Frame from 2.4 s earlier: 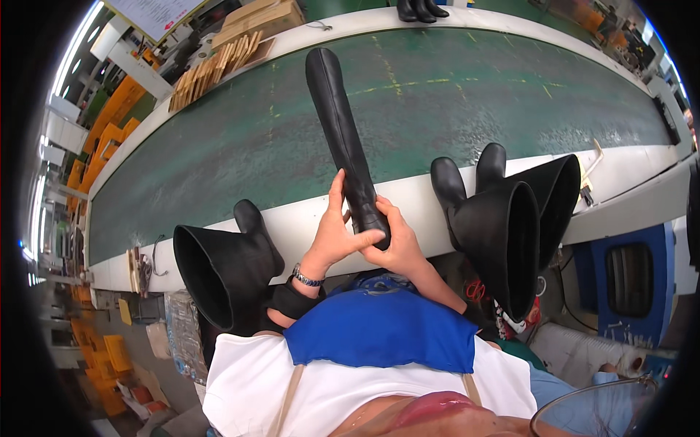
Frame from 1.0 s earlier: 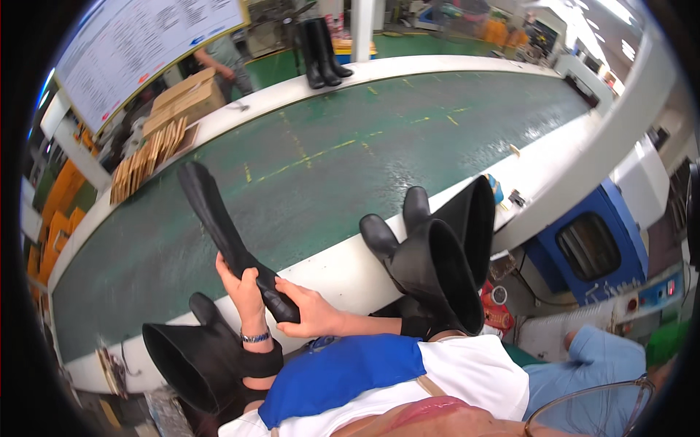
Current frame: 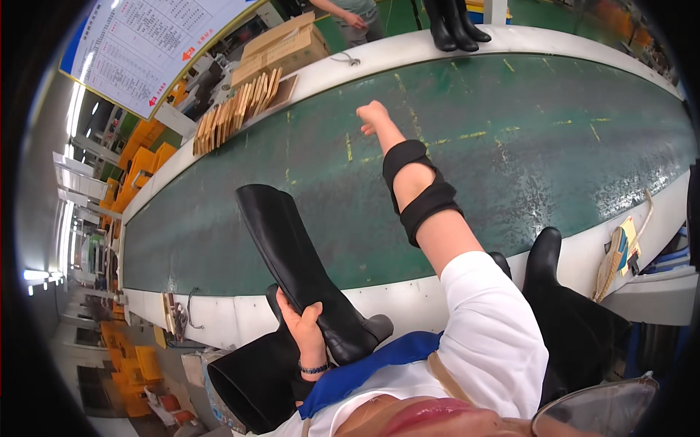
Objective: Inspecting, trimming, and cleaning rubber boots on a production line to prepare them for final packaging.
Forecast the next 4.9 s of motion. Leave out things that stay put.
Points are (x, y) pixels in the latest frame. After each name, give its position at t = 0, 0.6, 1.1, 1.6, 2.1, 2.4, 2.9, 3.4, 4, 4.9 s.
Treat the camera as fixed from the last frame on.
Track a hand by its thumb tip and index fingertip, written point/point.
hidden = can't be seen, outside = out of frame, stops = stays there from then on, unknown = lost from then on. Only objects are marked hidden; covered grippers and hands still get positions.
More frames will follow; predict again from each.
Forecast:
tall black boot: (301, 273) (303, 268) (306, 272) (308, 270) (307, 251) (313, 265) (324, 270) (309, 286) (306, 295) (300, 308)
metal pliers with hammer head: (346, 59) (346, 59) (346, 59) (346, 59) (401, 117) (425, 211) (422, 314) (403, 329) (415, 317) (445, 330)
left hand: (316, 305)/(290, 279) (318, 299)/(292, 274) (319, 301)/(294, 276) (318, 298)/(294, 273) (324, 276)/(302, 251) (327, 279)/(305, 253) (347, 288)/(316, 260) (385, 338)/(372, 322) (397, 333)/(403, 326) (396, 342)/(393, 323)
right hand: (359, 114)/(365, 116) (370, 117)/(372, 121) (375, 127)/(377, 127) (395, 133)/(393, 102) (391, 124)/(388, 114) (420, 199)/(414, 207) (419, 312)/(430, 296) (384, 353)/(414, 312) (399, 350)/(419, 305) (436, 345)/(452, 305)

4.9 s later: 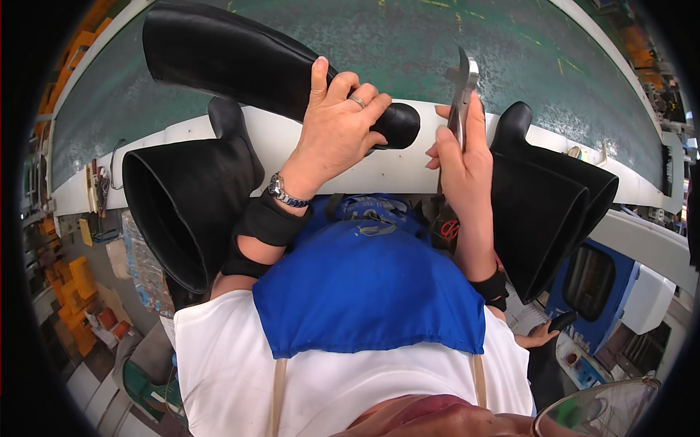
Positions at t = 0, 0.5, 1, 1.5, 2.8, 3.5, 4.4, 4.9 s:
tall black boot: (273, 74) (269, 76) (267, 80) (266, 77) (266, 80) (260, 85) stops
metal pliers with hammer head: (460, 104) (422, 123) (444, 105) (426, 110) (427, 117) (424, 119) (403, 119) (439, 109)
left hand: (380, 135)/(389, 100) (377, 126)/(382, 92) (380, 123)/(380, 89) (380, 123)/(381, 89) (379, 135)/(385, 100) (374, 131)/(378, 96) stops
right hand: (439, 130)/(460, 91) (427, 165)/(437, 112) (423, 151)/(439, 95) (432, 146)/(437, 89) (439, 155)/(438, 95) (432, 159)/(440, 95) (417, 159)/(427, 99) (429, 156)/(458, 93)

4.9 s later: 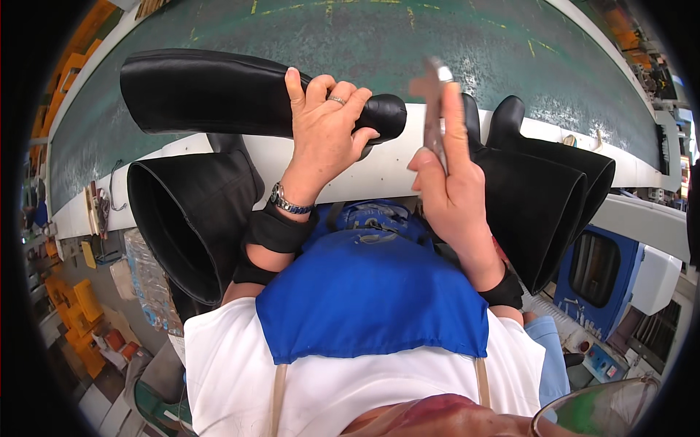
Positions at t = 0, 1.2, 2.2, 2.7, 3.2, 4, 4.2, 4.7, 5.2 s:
metal pliers with hammer head: (434, 109) (398, 124) (388, 107) (394, 82) (392, 110) (433, 103) (403, 124) (414, 120) (416, 106)
left hand: (372, 130)/(372, 96) (372, 121)/(369, 89) (347, 122)/(352, 91) (348, 119)/(346, 88) (366, 127)/(365, 94) (363, 141)/(365, 108) (365, 141)/(368, 109) (362, 139)/(364, 105) (363, 135)/(362, 102)
right hand: (428, 156)/(452, 92) (402, 163)/(416, 98) (387, 168)/(404, 97) (384, 167)/(403, 93) (390, 169)/(415, 99) (433, 146)/(445, 73) (414, 158)/(412, 91) (418, 165)/(425, 91) (407, 163)/(427, 95)

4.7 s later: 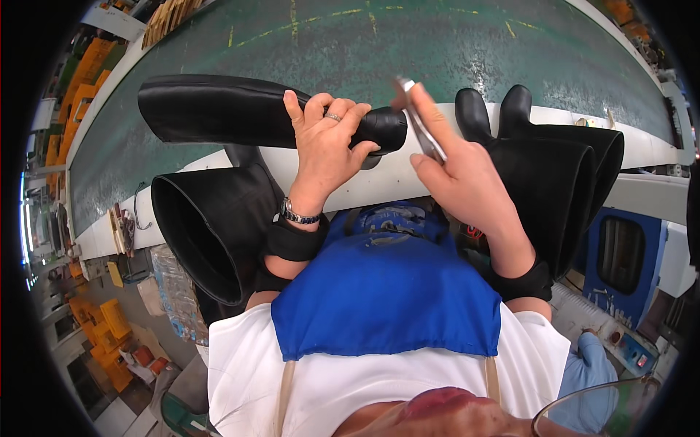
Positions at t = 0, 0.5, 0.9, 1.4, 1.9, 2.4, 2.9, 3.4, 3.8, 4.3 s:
tall black boot: (262, 113) (262, 116) (260, 118) (254, 118) (258, 121) (255, 125) (257, 126) (253, 128) (258, 126) (262, 119)
metal pliers with hammer head: (418, 118) (417, 104) (401, 121) (416, 101) (426, 89) (411, 114) (435, 95) (403, 128) (416, 109) (398, 118)
left hand: (373, 143)/(370, 110) (374, 139)/(368, 107) (372, 132)/(363, 100) (366, 129)/(353, 97) (369, 132)/(360, 101) (368, 136)/(359, 104) (370, 149)/(364, 115) (364, 145)/(358, 114) (368, 131)/(356, 100) (376, 124)/(363, 96)
right hand: (427, 161)/(425, 89) (417, 161)/(425, 92) (415, 149)/(426, 89) (423, 140)/(430, 79) (429, 134)/(442, 73) (424, 153)/(415, 95) (440, 142)/(431, 78) (422, 169)/(413, 101) (414, 161)/(429, 97) (413, 157)/(415, 99)

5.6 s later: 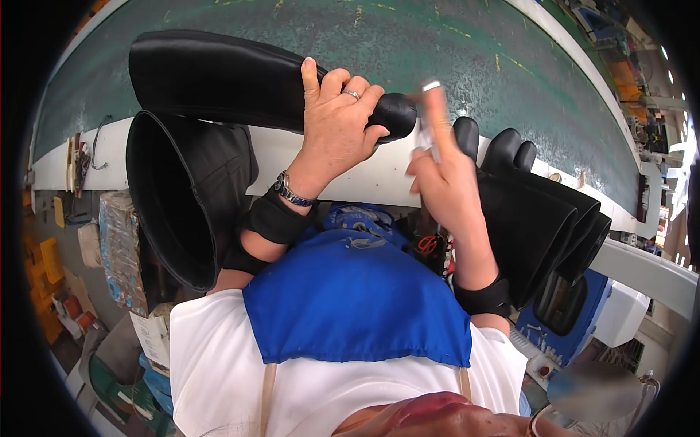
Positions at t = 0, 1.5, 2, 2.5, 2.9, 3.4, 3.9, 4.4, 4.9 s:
tall black boot: (268, 85) (310, 83) (342, 90) (366, 82) (374, 78) (389, 79) (394, 72) (415, 64) (410, 69)
metal pliers with hammer head: (427, 118) (412, 152) (416, 167) stops
left hand: (382, 128)/(382, 94) (351, 177)/(381, 159) (383, 199)/(346, 125) (384, 162)/(343, 112) (389, 164)/(352, 115) (393, 158)/(365, 107) (394, 161)/(367, 110) (341, 154)/(329, 116) (338, 121)/(334, 98)
right hand: (435, 152)/(451, 90) (406, 170)/(415, 144) (389, 155)/(377, 129) (355, 161)/(397, 91) (356, 141)/(389, 103) (388, 128)/(425, 83) (405, 98)/(421, 75) (368, 77)/(437, 53) (363, 71)/(432, 49)

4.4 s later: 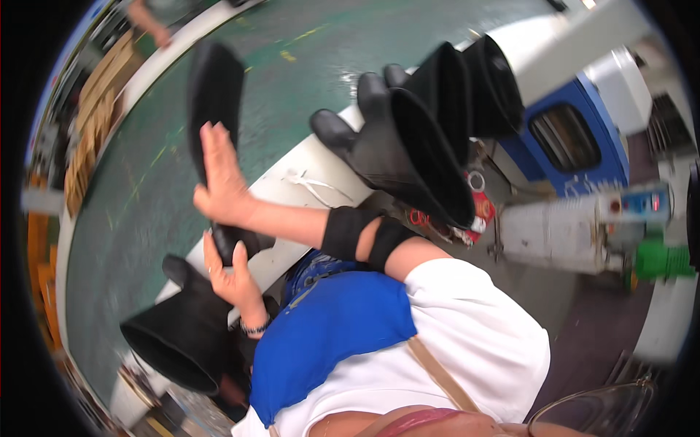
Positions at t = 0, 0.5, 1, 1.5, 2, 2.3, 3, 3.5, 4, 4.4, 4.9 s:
tall black boot: (213, 147) (220, 149) (204, 158) (197, 179) (191, 182) (193, 181) (217, 146) (229, 147) (196, 200) (224, 308) (559, 236)
left hand: (238, 245)/(209, 232) (215, 230)/(207, 215) (221, 252)/(207, 223) (221, 229)/(209, 210) (212, 233)/(206, 212) (220, 233)/(207, 213) (288, 227)/(227, 208) (288, 245)/(255, 212) (294, 281)/(287, 252) (346, 332)/(326, 245) (497, 316)/(509, 285)
right hand: (204, 186)/(212, 127) (201, 184)/(209, 127) (194, 205)/(190, 148) (201, 189)/(194, 136) (192, 194)/(184, 142) (193, 194)/(186, 141) (211, 172)/(223, 125) (226, 184)/(241, 140) (301, 252)/(295, 213) (448, 300)/(442, 286) (513, 323)/(512, 300)

